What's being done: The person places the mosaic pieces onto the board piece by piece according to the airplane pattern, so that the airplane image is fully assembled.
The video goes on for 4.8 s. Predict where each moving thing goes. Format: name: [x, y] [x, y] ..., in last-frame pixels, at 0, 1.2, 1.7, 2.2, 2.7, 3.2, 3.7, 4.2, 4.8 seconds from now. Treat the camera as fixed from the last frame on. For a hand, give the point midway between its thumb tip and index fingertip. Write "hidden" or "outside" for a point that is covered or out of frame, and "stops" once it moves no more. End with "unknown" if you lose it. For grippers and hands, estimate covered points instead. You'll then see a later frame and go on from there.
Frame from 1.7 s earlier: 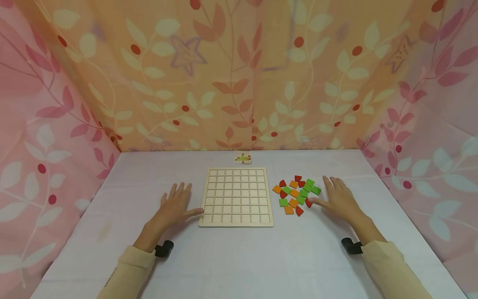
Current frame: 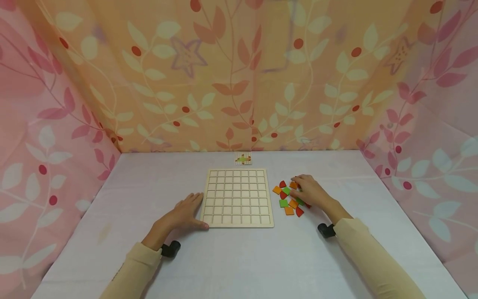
orange square tile: [294, 185] [293, 184] [293, 184] [291, 183] [285, 184] [280, 186] [271, 189] [264, 191] [262, 192]
right hand: [290, 187] [292, 186] [291, 187] [289, 186] [282, 187] [275, 189] [267, 191] [261, 195] [259, 196]

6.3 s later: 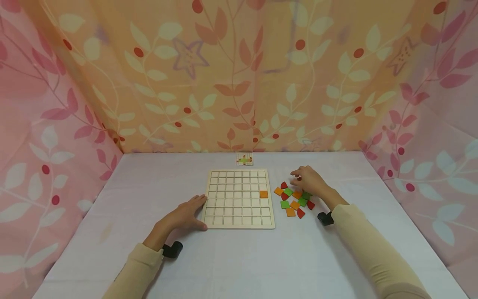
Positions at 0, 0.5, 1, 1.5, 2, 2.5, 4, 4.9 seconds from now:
red quarter-circle tile: [300, 179] [300, 179] [301, 178] [300, 176] [300, 176] [298, 175] [282, 174] [267, 180]
right hand: [290, 181] [300, 180] [300, 182] [297, 180] [296, 180] [295, 180] [279, 177] [263, 184]

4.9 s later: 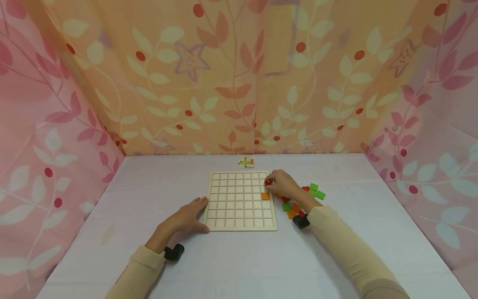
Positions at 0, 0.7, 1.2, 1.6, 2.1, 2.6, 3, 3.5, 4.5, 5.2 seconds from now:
right hand: [264, 186] [260, 190] [260, 190] [265, 183] [284, 177] [293, 181] [299, 184] [303, 190] stops

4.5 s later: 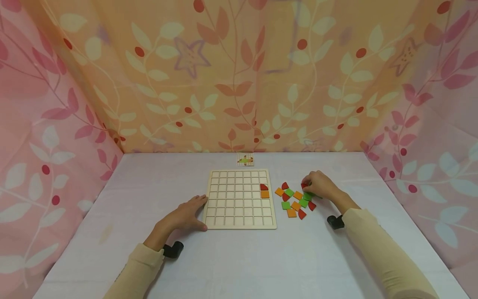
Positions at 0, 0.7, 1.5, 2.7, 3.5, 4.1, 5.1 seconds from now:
red quarter-circle tile: [305, 185] [304, 185] [304, 184] [301, 185] [291, 188] [284, 191] [269, 197]
right hand: [302, 189] [302, 189] [302, 188] [298, 188] [288, 191] [280, 195] [265, 202]

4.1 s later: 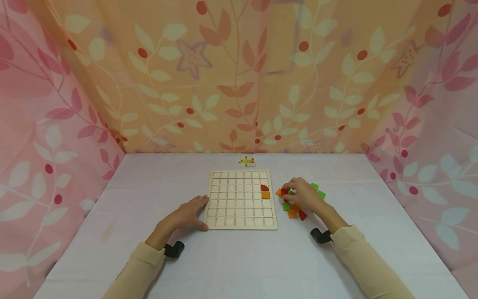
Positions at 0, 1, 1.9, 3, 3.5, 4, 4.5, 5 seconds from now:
red quarter-circle tile: [285, 192] [270, 198] [266, 202] stops
right hand: [281, 196] [266, 202] [263, 206] [269, 200] [281, 195] [291, 193] [296, 197] [296, 199]

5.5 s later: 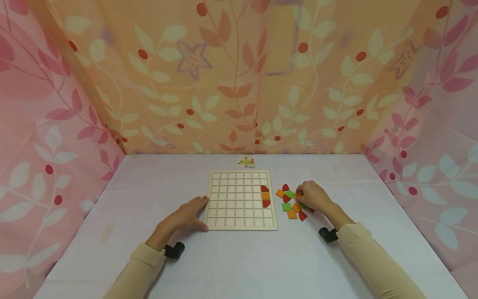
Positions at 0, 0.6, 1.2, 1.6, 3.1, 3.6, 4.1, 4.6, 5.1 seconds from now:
orange square tile: [298, 196] [298, 191] [293, 188] [288, 186] [263, 190] [257, 192] stops
right hand: [296, 199] [295, 196] [290, 192] [285, 190] [260, 191] [254, 196] [253, 198] [261, 187] [273, 190]

